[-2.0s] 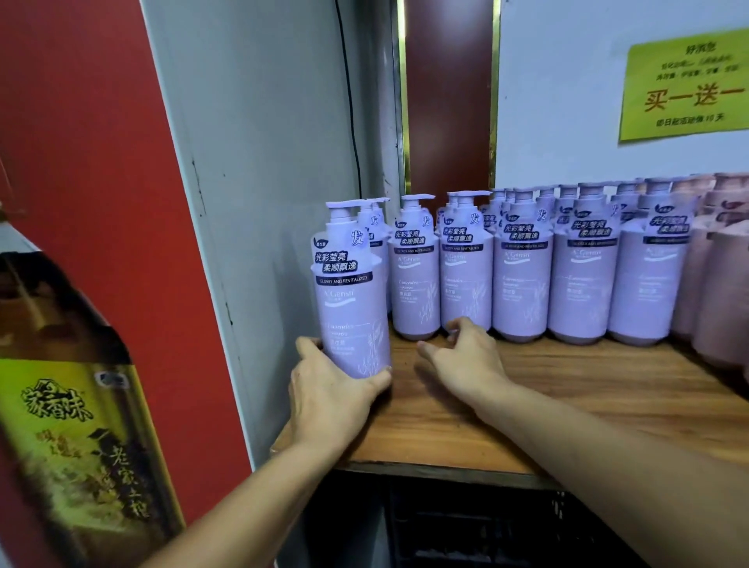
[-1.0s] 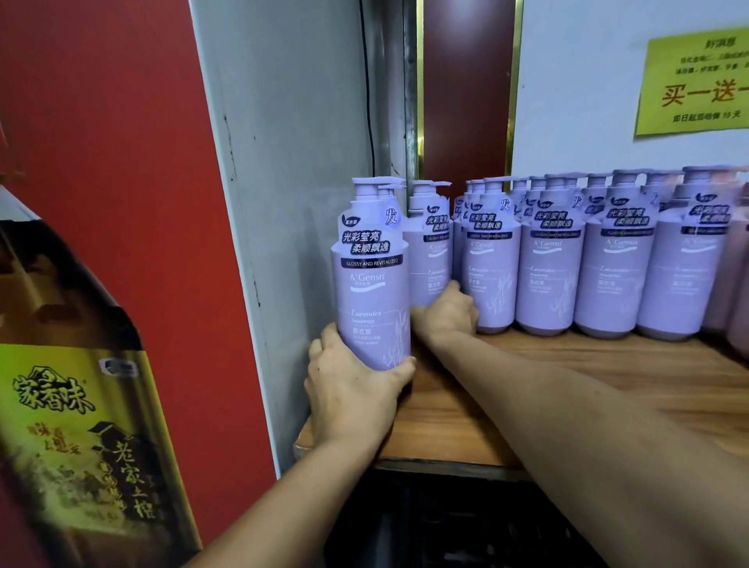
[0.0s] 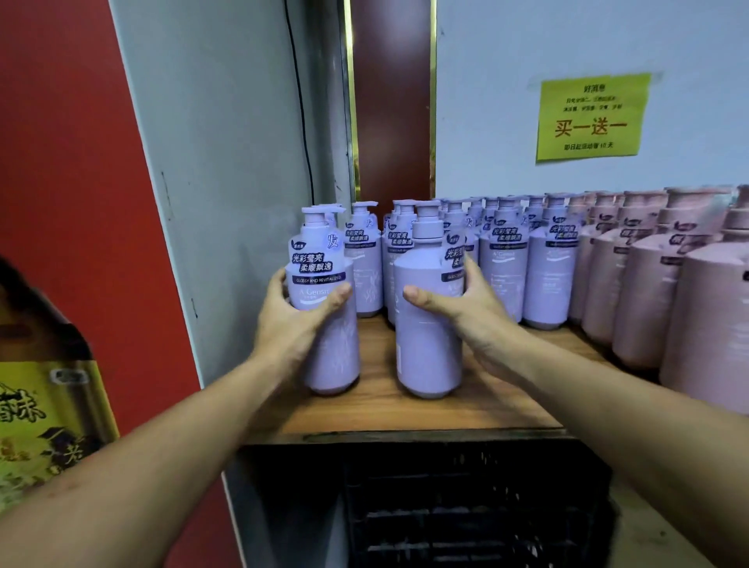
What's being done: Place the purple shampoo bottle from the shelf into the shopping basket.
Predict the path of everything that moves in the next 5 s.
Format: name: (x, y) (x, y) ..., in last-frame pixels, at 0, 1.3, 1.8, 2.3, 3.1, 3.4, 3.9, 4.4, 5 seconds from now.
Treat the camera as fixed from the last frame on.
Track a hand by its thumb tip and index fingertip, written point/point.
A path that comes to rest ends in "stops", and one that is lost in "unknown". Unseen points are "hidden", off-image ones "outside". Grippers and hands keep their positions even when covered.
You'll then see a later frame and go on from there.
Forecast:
purple shampoo pump bottle: (324, 305) hidden outside outside outside outside outside outside outside
purple shampoo pump bottle: (428, 307) outside outside outside outside outside outside outside outside
left hand: (353, 292)/(315, 273) (478, 567)/(387, 463) outside outside outside outside outside outside outside
right hand: (403, 297)/(431, 259) outside/(573, 488) outside outside outside outside outside outside outside

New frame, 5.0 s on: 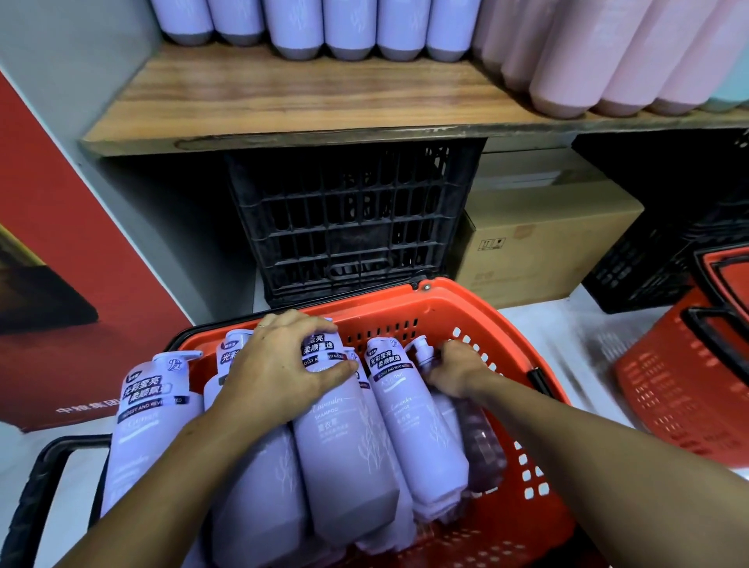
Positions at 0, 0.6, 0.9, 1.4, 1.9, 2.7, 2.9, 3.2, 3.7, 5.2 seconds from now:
purple shampoo pump bottle: (466, 422) (465, 400) (461, 370) (520, 347) (520, 319) (484, 401) (484, 414) (468, 423) (483, 419) (483, 419)
purple shampoo pump bottle: (295, 23) (295, 23) (295, 23) (295, 23) (295, 23) (295, 23) (295, 23) (295, 23) (295, 23) outside
purple shampoo pump bottle: (350, 23) (350, 23) (350, 23) (350, 23) (350, 23) (350, 23) (350, 23) (350, 23) (350, 23) outside
left hand: (356, 359)/(338, 323) (357, 360)/(339, 323) (359, 361)/(341, 323) (457, 403)/(478, 348) (500, 324)/(468, 328) (402, 362)/(398, 338) (400, 367)/(398, 342) (387, 374)/(389, 344) (358, 357)/(365, 332) (317, 34)/(274, 3)
right hand: (425, 367)/(435, 371) (444, 376)/(437, 364) (455, 331)/(443, 348) (508, 321)/(515, 337) (449, 270)/(448, 244) (451, 421)/(464, 351) (451, 427)/(474, 357) (450, 443)/(454, 374) (426, 366)/(446, 356) (349, 30)/(370, 22)

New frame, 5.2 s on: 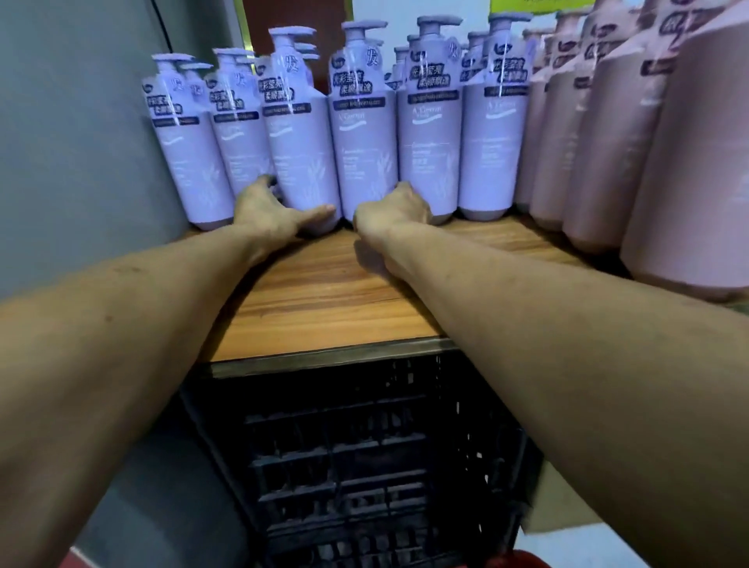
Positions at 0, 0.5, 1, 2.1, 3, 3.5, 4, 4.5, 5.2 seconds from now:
purple shampoo pump bottle: (301, 141) (243, 147) (202, 150) (188, 149) hidden hidden hidden hidden outside
purple shampoo pump bottle: (365, 131) (359, 128) (349, 123) (316, 133) hidden hidden outside outside outside
left hand: (333, 210)/(293, 187) (303, 246)/(256, 201) (281, 262)/(222, 217) (267, 227)/(173, 141) (320, 470)/(197, 240) unknown
right hand: (367, 204)/(392, 192) (364, 213)/(391, 195) (318, 183)/(399, 185) (271, 128)/(382, 71) (319, 137)/outside outside/(621, 567) outside outside outside

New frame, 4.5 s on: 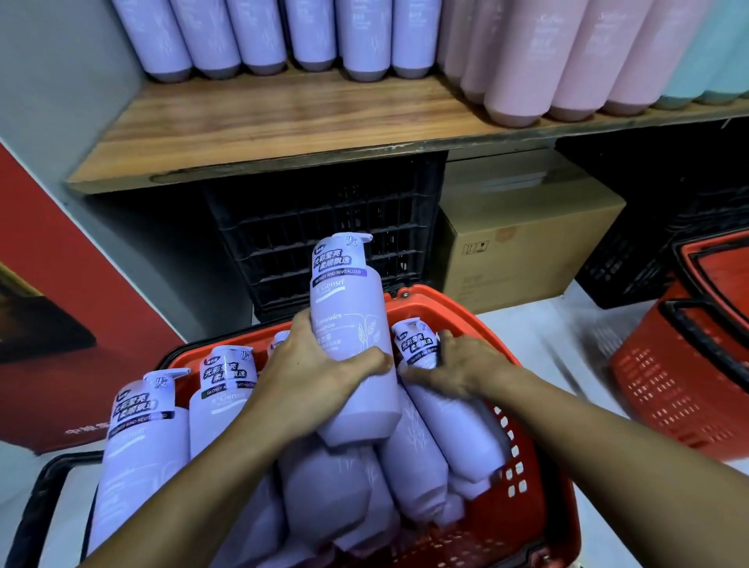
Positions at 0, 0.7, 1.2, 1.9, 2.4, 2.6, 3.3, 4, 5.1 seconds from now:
purple shampoo pump bottle: (353, 345) (400, 398) (396, 419) (397, 417) (397, 418) (383, 396) stops
purple shampoo pump bottle: (454, 404) (460, 422) stops
purple shampoo pump bottle: (364, 33) (364, 33) (364, 33) (364, 33) (364, 33) (364, 33) (364, 33) outside (266, 6)
purple shampoo pump bottle: (415, 32) (415, 32) (415, 32) (415, 32) (415, 32) (415, 32) (415, 32) outside outside
left hand: (388, 356)/(340, 320) (432, 441)/(387, 366) (389, 438)/(373, 392) (214, 424)/(204, 391) (212, 404)/(199, 368) (222, 266)/(218, 247) (350, 74)/(335, 79) (392, 46)/(327, 20) (316, 78)/(255, 48)
right hand: (400, 362)/(442, 347) (361, 367)/(373, 342) (347, 358)/(374, 353) (359, 336)/(381, 357) (354, 320)/(389, 346) (349, 307)/(379, 335) (385, 47)/(387, 83) (399, 55)/(394, 63) (378, 54)/(429, 41)

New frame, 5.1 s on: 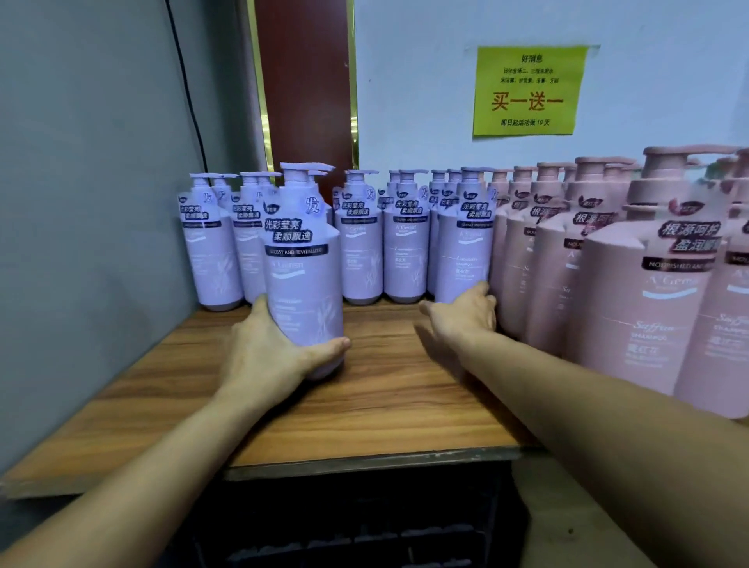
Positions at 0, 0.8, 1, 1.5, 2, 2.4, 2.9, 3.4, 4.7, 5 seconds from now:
purple shampoo pump bottle: (304, 279) (273, 283) (272, 282) (271, 287) (269, 317) (176, 487) outside outside outside outside
purple shampoo pump bottle: (463, 246) (435, 262) (430, 278) (422, 280) (420, 294) (478, 381) outside outside outside outside
left hand: (348, 341)/(292, 303) (347, 340)/(287, 309) (348, 339)/(288, 309) (339, 317)/(293, 280) (347, 322)/(286, 287) (378, 478)/(268, 371) outside outside outside outside
right hand: (423, 301)/(477, 289) (412, 295)/(463, 301) (397, 326)/(471, 319) (407, 323)/(426, 274) (372, 319)/(436, 274) (378, 425)/(477, 326) outside outside outside outside

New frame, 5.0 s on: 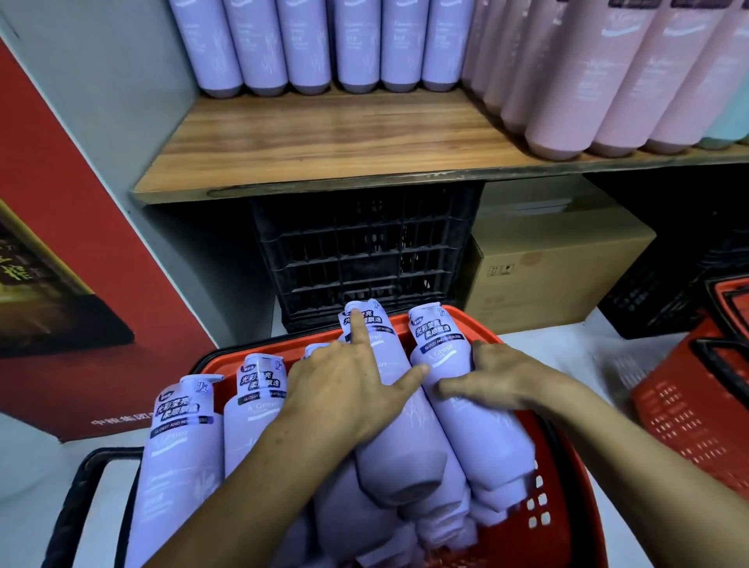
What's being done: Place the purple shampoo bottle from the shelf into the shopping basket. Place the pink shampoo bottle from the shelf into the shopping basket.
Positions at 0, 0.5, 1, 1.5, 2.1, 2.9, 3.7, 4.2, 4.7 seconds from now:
red shopping basket: (365, 466) (365, 466) (365, 466) (366, 471) (358, 497) hidden outside outside outside
left hand: (424, 361)/(359, 295) (264, 403)/(255, 384) (265, 417)/(241, 382) (185, 424)/(152, 404) (163, 533)/(124, 493) unknown
right hand: (429, 390)/(457, 380) (466, 354)/(478, 334) (466, 331)/(472, 325) (485, 362)/(498, 348) (527, 396)/(502, 381) unknown

